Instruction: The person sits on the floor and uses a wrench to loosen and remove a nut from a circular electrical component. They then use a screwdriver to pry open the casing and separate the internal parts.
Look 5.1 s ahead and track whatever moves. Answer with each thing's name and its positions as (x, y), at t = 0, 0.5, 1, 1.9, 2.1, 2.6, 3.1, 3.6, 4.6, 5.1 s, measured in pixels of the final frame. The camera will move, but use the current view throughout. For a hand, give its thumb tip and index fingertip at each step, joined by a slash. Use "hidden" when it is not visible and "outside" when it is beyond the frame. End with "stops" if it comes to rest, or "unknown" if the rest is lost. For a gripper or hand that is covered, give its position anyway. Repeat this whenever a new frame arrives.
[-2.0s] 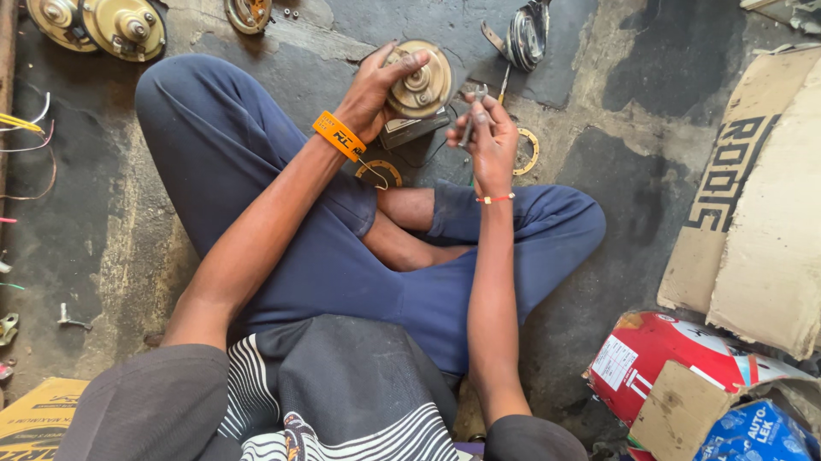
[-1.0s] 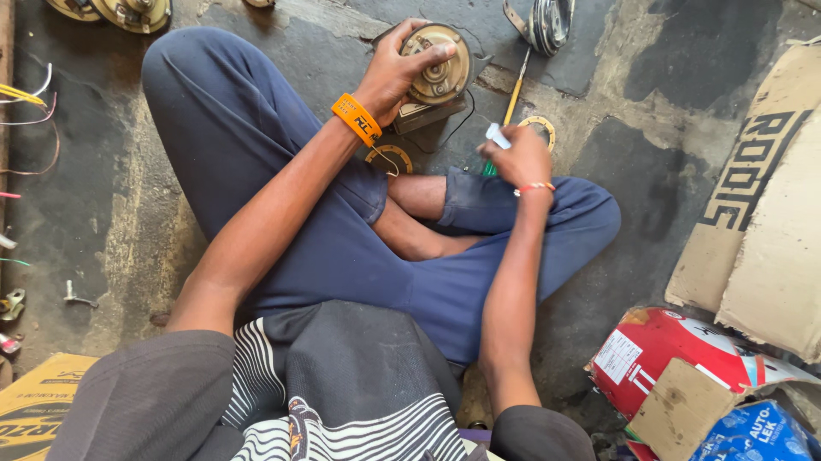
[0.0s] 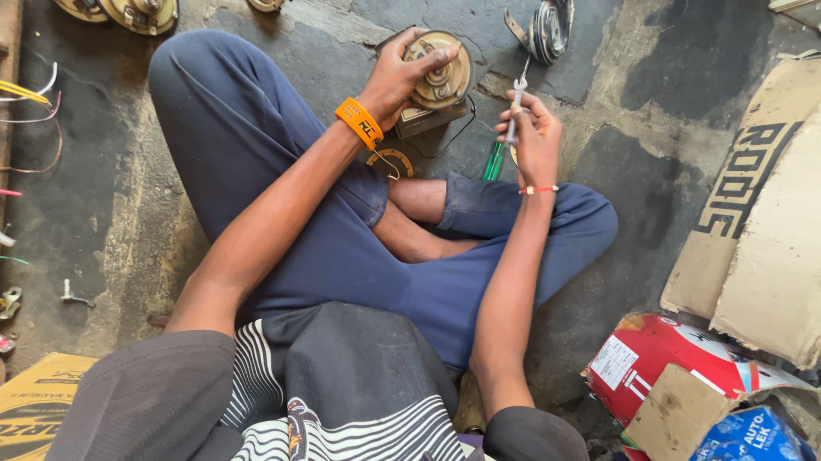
small silver wrench: (516, 110) (464, 124) (468, 128) (458, 139) (465, 140) (485, 124) (453, 142) (474, 127) (477, 123) (496, 112)
left hand: (449, 53)/(444, 45) (451, 57)/(443, 43) (453, 72)/(451, 61) (455, 68)/(461, 54) stops
right hand: (512, 109)/(504, 99) (463, 118)/(454, 116) (471, 127)/(461, 133) (459, 127)/(452, 136) (462, 130)/(453, 136) (483, 120)/(470, 126) (461, 125)/(450, 130) (478, 119)/(469, 122) (483, 112)/(478, 114) (456, 117)/(477, 113)

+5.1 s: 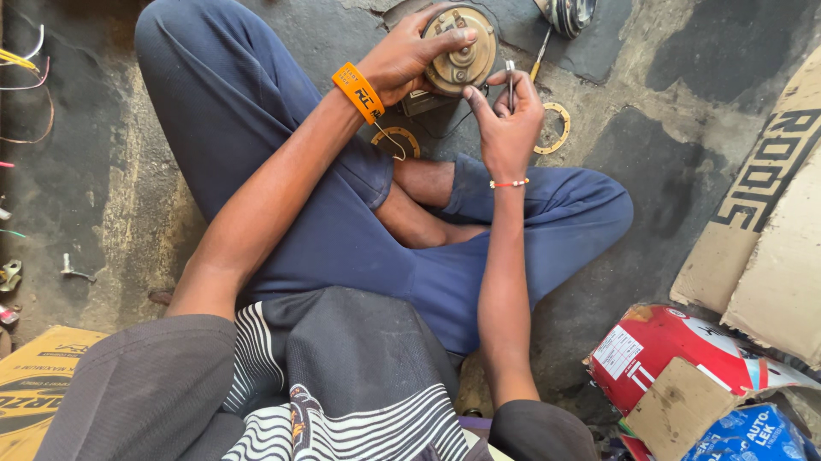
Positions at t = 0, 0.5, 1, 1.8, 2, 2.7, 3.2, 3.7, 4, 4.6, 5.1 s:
small silver wrench: (511, 87) (557, 82) (556, 81) (508, 88) (549, 78) (508, 94) (514, 93) (504, 95) stops
right hand: (467, 92)/(491, 87) (504, 83)/(518, 86) (503, 86)/(526, 96) (464, 104)/(498, 111) (498, 85)/(525, 102) (467, 104)/(502, 114) (470, 99)/(499, 109) (465, 99)/(481, 100) (464, 100)/(479, 100) (466, 97)/(479, 97) (472, 97)/(480, 94)

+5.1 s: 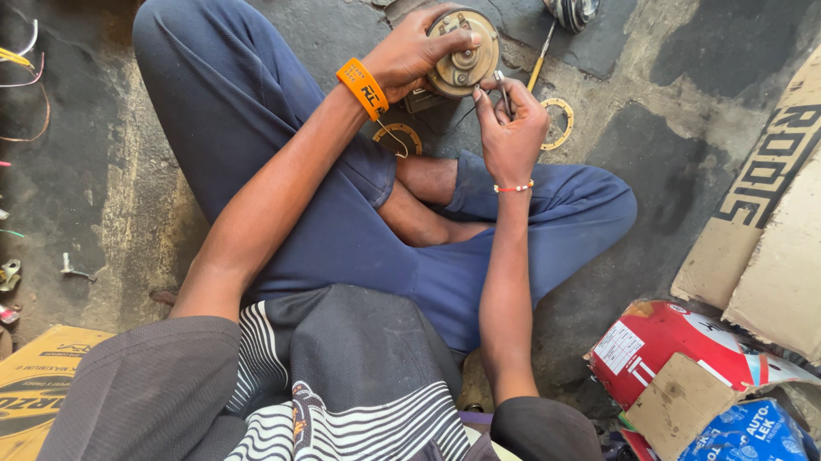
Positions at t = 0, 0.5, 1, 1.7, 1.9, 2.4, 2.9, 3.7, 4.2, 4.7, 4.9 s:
round brass and black vehicle horn: (462, 53) (461, 53) (459, 52) (463, 45) (460, 46) (466, 60) (460, 60) (459, 51) (458, 52) (449, 44) (441, 34)
small silver wrench: (503, 93) (499, 95) (521, 82) (522, 80) (525, 77) (518, 89) (493, 89) (487, 106) (486, 110) (500, 97) (489, 89)
left hand: (473, 39)/(478, 24) (473, 39)/(478, 25) (473, 36)/(474, 29) (460, 15)/(469, 21) (464, 18)/(468, 25) (474, 33)/(481, 41) (477, 46)/(470, 43) (472, 40)/(469, 26) (473, 45)/(468, 27) (441, 0)/(462, 20) outside/(461, 18)
right hand: (476, 92)/(484, 89) (472, 92)/(484, 94) (504, 88)/(508, 93) (507, 78)/(505, 81) (521, 75)/(514, 77) (523, 66)/(511, 79) (481, 86)/(480, 67) (491, 97)/(479, 92) (483, 97)/(469, 104) (497, 84)/(493, 95) (483, 85)/(480, 93)

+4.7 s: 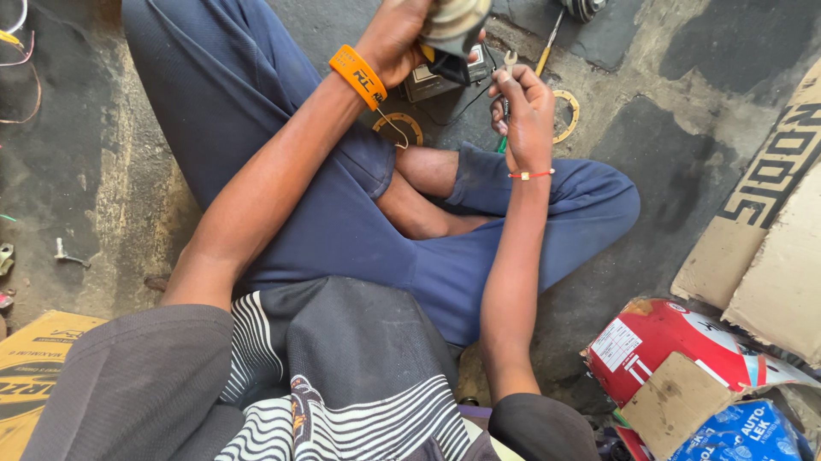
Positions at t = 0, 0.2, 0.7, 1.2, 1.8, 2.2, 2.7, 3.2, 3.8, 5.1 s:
round brass and black vehicle horn: (455, 28) (447, 18) (475, 35) (485, 51) (461, 38) (459, 36) (465, 38) (457, 51) stops
small silver wrench: (507, 86) (496, 77) (463, 110) (497, 91) (533, 70) (510, 88) (480, 105) (483, 104) (477, 117) (491, 113)
left hand: outside/(470, 4) outside/(469, 1) outside/(487, 14) (485, 33)/(505, 7) (480, 14)/(480, 14) outside/(471, 6) outside (482, 59)/(474, 23) (489, 51)/(480, 24) (474, 65)/(498, 13)
right hand: (504, 72)/(499, 84) (490, 73)/(486, 81) (479, 71)/(452, 66) (497, 75)/(489, 74) (522, 64)/(519, 68) (512, 82)/(497, 82) (485, 89)/(470, 102) (483, 100)/(471, 113) (481, 103)/(470, 111) (487, 98)/(477, 108)

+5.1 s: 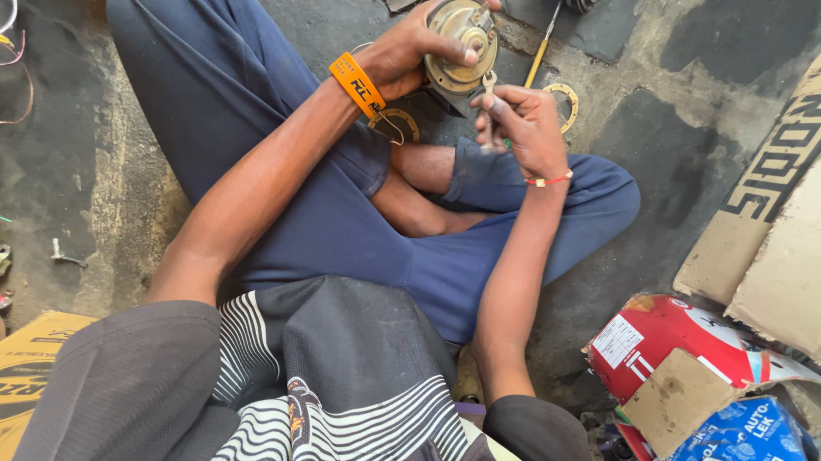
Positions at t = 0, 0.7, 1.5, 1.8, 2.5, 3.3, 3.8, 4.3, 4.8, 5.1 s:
round brass and black vehicle horn: (459, 49) (456, 50) (463, 46) (456, 54) (453, 56) (459, 42) (461, 43) (460, 53) (442, 110) (459, 49)
small silver wrench: (489, 111) (491, 112) (482, 110) (490, 103) (493, 119) (480, 99) (489, 96) (494, 97) (454, 154) (501, 109)
left hand: (471, 62)/(495, 9) (469, 57)/(494, 22) (471, 69)/(486, 27) (465, 66)/(495, 28) (461, 73)/(493, 46) (469, 48)/(482, 26) (471, 55)/(477, 23) (467, 65)/(487, 39) (447, 126)/(486, 111) (467, 59)/(487, 40)
right hand: (485, 96)/(474, 106) (489, 93)/(473, 102) (492, 87)/(477, 97) (490, 94)/(475, 105) (488, 111)/(473, 119) (488, 82)/(478, 87) (492, 83)/(480, 91) (494, 89)/(481, 96) (463, 147)/(459, 153) (495, 106)/(483, 111)

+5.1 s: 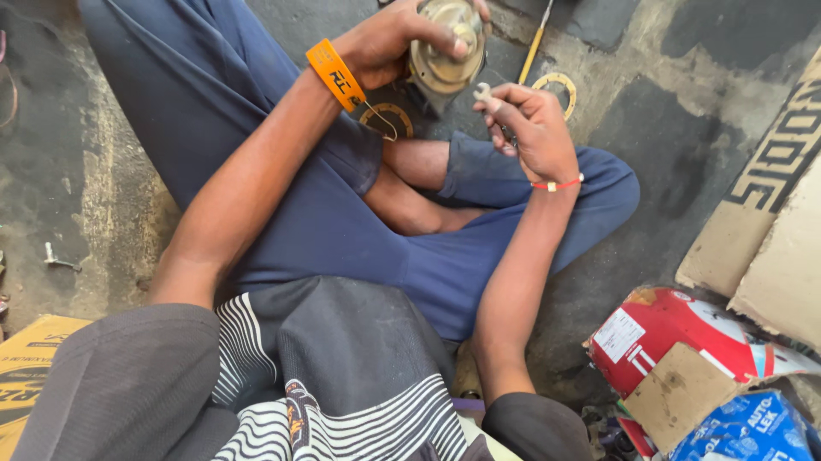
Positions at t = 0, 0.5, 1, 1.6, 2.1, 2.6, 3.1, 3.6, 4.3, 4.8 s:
round brass and black vehicle horn: (448, 49) (447, 40) (450, 53) (488, 26) (481, 25) (477, 20) outside outside (477, 9) (479, 11)
small silver wrench: (493, 109) (481, 100) (486, 103) (488, 79) (486, 78) (482, 75) (468, 65) (471, 70) (467, 79) (463, 82)
green-handled screwdriver with yellow shaft: (530, 60) (530, 60) (530, 60) (530, 60) (530, 60) (530, 60) (530, 60) (482, 69) (450, 136) (427, 129)
left hand: (456, 60)/(477, 39) (458, 41)/(469, 37) (465, 39)/(472, 37) (472, 25)/(476, 6) (469, 29)/outside (465, 19)/(458, 16) (465, 12)/outside (468, 17)/outside (475, 29)/outside (471, 34)/outside
right hand: (486, 106)/(475, 111) (483, 87)/(472, 82) (483, 81)/(482, 76) (486, 82)/(484, 71) (490, 74)/(490, 64) (544, 65)/(551, 59) (546, 103)/(547, 96) (487, 82)/(497, 93) (515, 186)/(510, 164) (510, 172)/(505, 152)

